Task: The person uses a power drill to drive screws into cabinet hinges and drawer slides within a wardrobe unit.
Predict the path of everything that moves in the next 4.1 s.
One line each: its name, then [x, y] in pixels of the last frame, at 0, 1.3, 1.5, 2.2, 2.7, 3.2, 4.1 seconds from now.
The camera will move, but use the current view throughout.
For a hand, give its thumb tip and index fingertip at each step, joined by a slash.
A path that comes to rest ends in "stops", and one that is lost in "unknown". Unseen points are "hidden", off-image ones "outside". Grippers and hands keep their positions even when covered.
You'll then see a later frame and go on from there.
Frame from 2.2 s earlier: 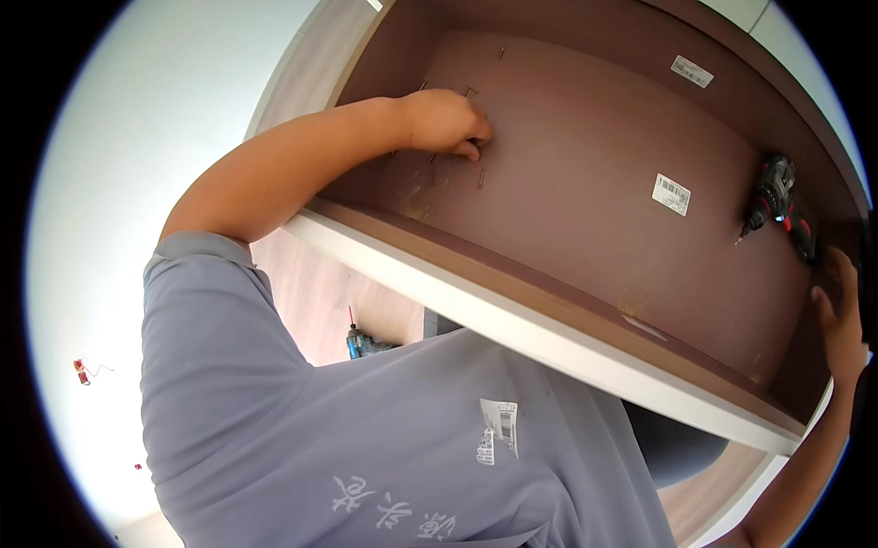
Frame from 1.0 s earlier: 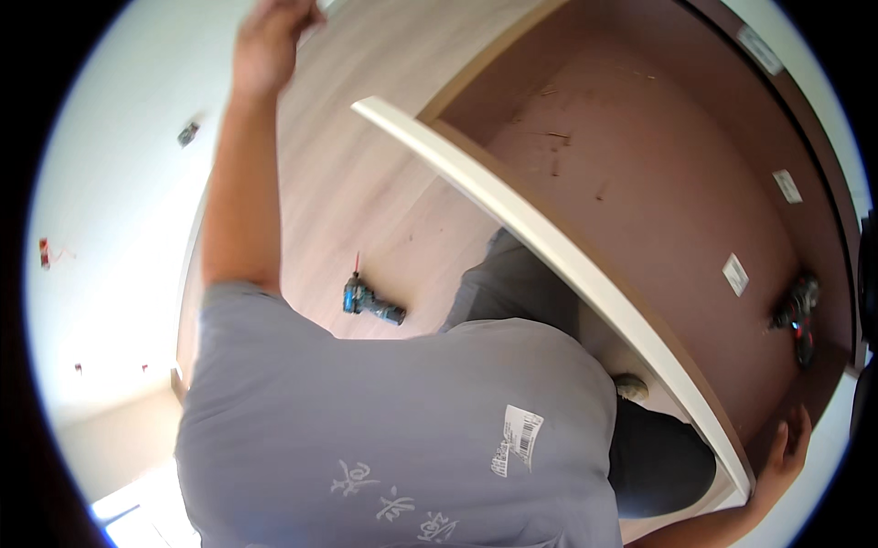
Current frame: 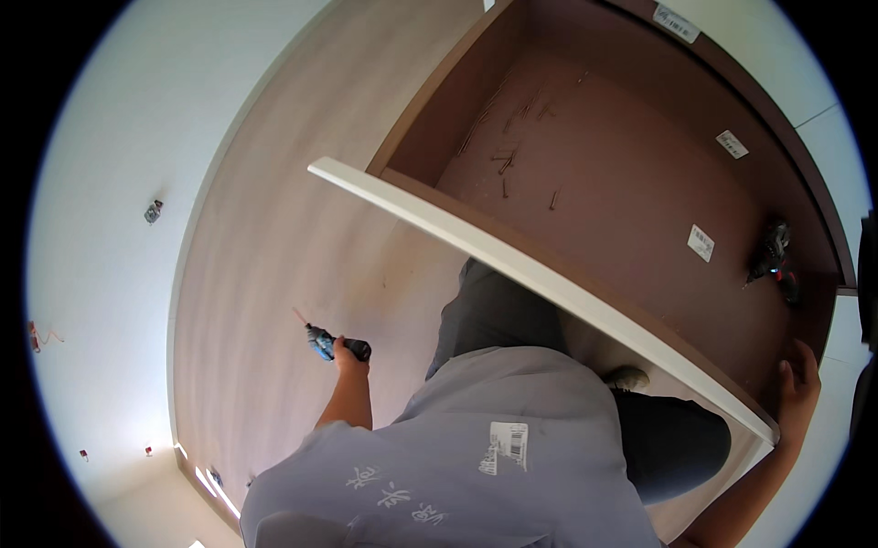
blue impact driver with red bit: [331, 344] [831, 252] [800, 252] [764, 261] [748, 270] [724, 256] [723, 258]
left hand: [341, 334]/[346, 338] [714, 178]/[711, 170] [683, 240]/[676, 238] [690, 308]/[681, 305] [683, 334]/[680, 328] [680, 345]/[676, 338] [721, 253]/[730, 227]
right hand: [789, 367]/[797, 346] [814, 298]/[830, 271] [805, 300]/[819, 279] [772, 306]/[785, 282] [778, 302]/[785, 270] [762, 278]/[760, 252] [738, 296]/[745, 262]

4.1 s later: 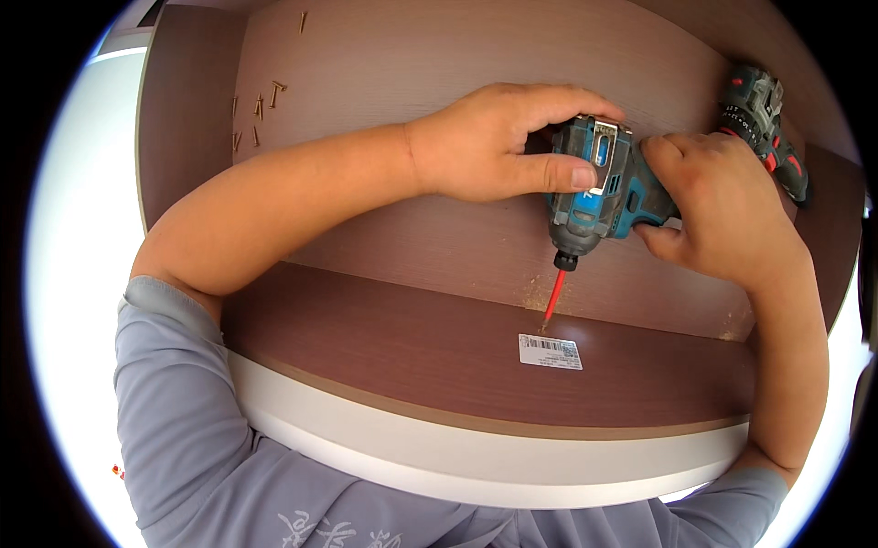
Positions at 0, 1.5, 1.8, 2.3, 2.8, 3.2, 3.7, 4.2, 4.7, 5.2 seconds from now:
blue impact driver with red bit: [604, 185] [637, 188] [756, 279] [771, 463] [786, 485] [749, 528] [736, 538] [553, 398] [238, 411] [141, 317]
left hand: [588, 183]/[616, 119] [586, 129]/[606, 84] [314, 95]/[328, 70] [281, 100]/[257, 50] [301, 91]/[309, 36] [244, 120]/[258, 80] [217, 164]/[216, 115] [176, 337]/[166, 307] [132, 369]/[136, 321] [318, 268]/[327, 258]
right hand: [665, 228]/[667, 171] [688, 210]/[699, 148] [758, 240]/[784, 165] [765, 318]/[804, 290] [770, 307]/[809, 296] [762, 315]/[804, 278] [755, 315]/[795, 287] [652, 245]/[702, 209] [545, 139]/[590, 106] [351, 75]/[357, 58]

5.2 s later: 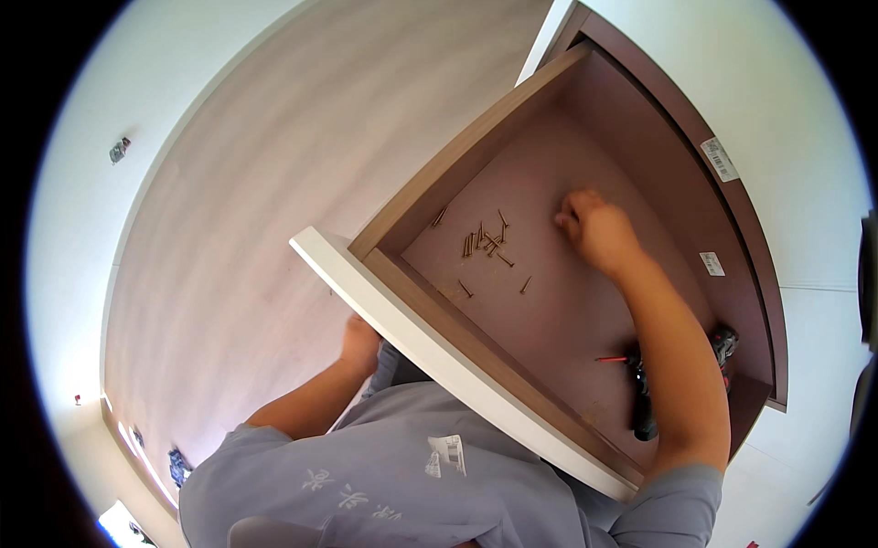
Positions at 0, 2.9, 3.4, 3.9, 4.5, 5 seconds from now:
bunch of brass screws: [484, 242] [497, 271] [500, 269] [651, 342] [471, 449] [416, 396]
right hand: [564, 220]/[569, 209] [502, 276]/[494, 267] [492, 263]/[501, 260] [641, 270]/[652, 265] [458, 496]/[443, 486] [557, 276]/[581, 274]

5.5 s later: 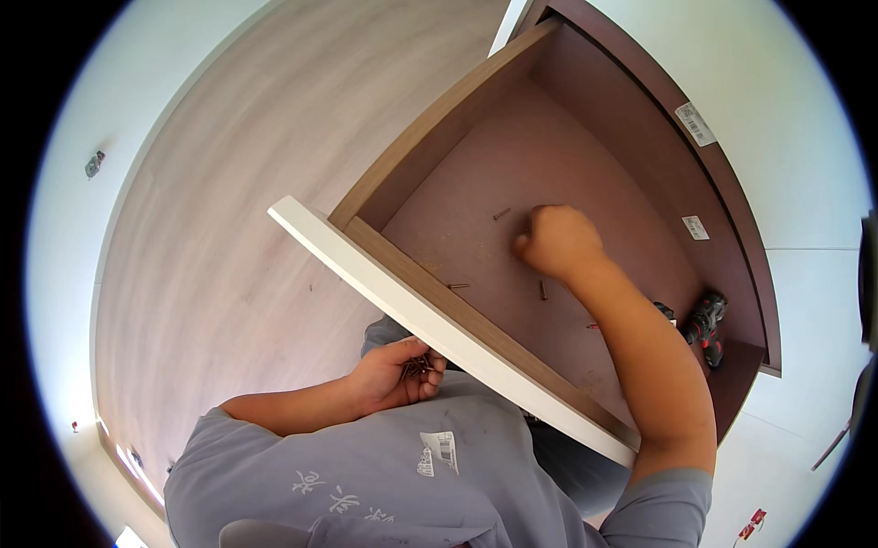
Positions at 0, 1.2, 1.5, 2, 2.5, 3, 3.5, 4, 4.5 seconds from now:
blue impact driver with red bit: [664, 314] [664, 314] [664, 314] [664, 314] [664, 314] [664, 314] [636, 320] [677, 326] [638, 475]
bunch of brass screws: [416, 366] [415, 377] [427, 380] [418, 377] [424, 389] [468, 428] [445, 424] [460, 420] [475, 377]
left hand: [425, 339]/[437, 350] [419, 343]/[445, 367] [436, 347]/[463, 365] [422, 345]/[450, 362] [431, 353]/[455, 379] [485, 391]/[499, 423] [468, 388]/[478, 413] [484, 390]/[488, 412] [508, 358]/[513, 376]
right hand: [525, 241]/[539, 236] [534, 234]/[539, 228] [543, 296]/[546, 285] [466, 285]/[460, 276] [563, 262]/[566, 248] [514, 505]/[513, 495] [634, 388]/[654, 365] [684, 395]/[698, 373] [623, 531]/[669, 521]

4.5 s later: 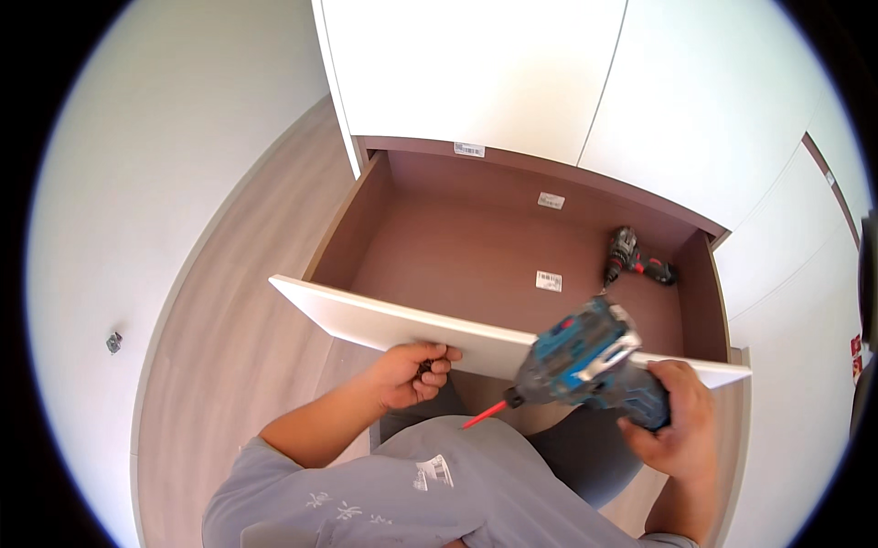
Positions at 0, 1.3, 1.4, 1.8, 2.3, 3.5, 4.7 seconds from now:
blue impact driver with red bit: [593, 363] [399, 407] [409, 410] [433, 409] [428, 403] [436, 416] [553, 401]
black and red cordless drill: [630, 256] [626, 234] [637, 244] [636, 247] [746, 359] [701, 423] [603, 464]
left hand: [440, 345]/[452, 357] [352, 389]/[388, 387] [359, 389]/[396, 388] [386, 382]/[422, 382] [384, 380]/[421, 382] [404, 376]/[443, 399] [658, 277]/[649, 380]
right hand: [632, 421]/[655, 370] [650, 258]/[653, 236] [656, 265]/[657, 243] [656, 273]/[656, 262] [711, 396]/[721, 370] [671, 438]/[668, 419] [592, 456]/[589, 458]

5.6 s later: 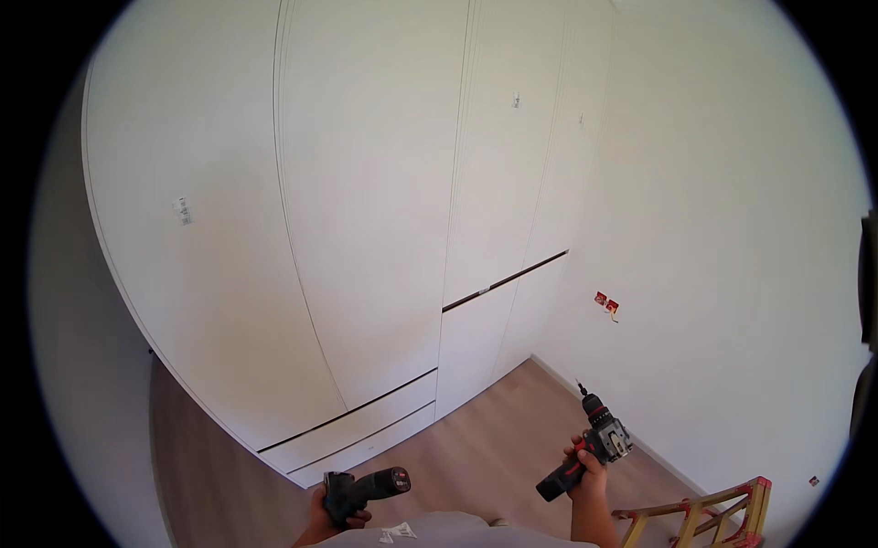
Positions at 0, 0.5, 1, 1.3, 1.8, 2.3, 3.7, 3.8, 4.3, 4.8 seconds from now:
blue impact driver with red bit: [357, 492] [458, 438] [476, 370] [457, 343] [475, 368] [481, 378] [484, 352] [482, 344] [472, 365] [473, 374]
black and red cordless drill: [595, 443] [617, 420] [605, 337] [577, 292] [544, 282] [541, 282] [549, 307] [528, 295] [471, 297] [486, 269]
tall white wardrobe door: [546, 137] [546, 137] [546, 137] [546, 137] [546, 137] [531, 215] [541, 246] stops
left hand: [319, 484]/[353, 488] [425, 427]/[456, 432] [448, 356]/[469, 362] [427, 330]/[449, 333] [456, 366]/[471, 363] [452, 370]/[472, 373] [464, 346]/[478, 351] [462, 336]/[475, 345] [457, 360]/[465, 366] [459, 369]/[467, 375]
right hand: [581, 452]/[588, 434] [613, 430]/[607, 416] [603, 345]/[596, 332] [576, 297]/[570, 287] [544, 283]/[540, 281] [539, 280]/[538, 280] [552, 310]/[539, 311] [529, 300]/[520, 300] [480, 305]/[475, 296] [470, 276]/[461, 276]

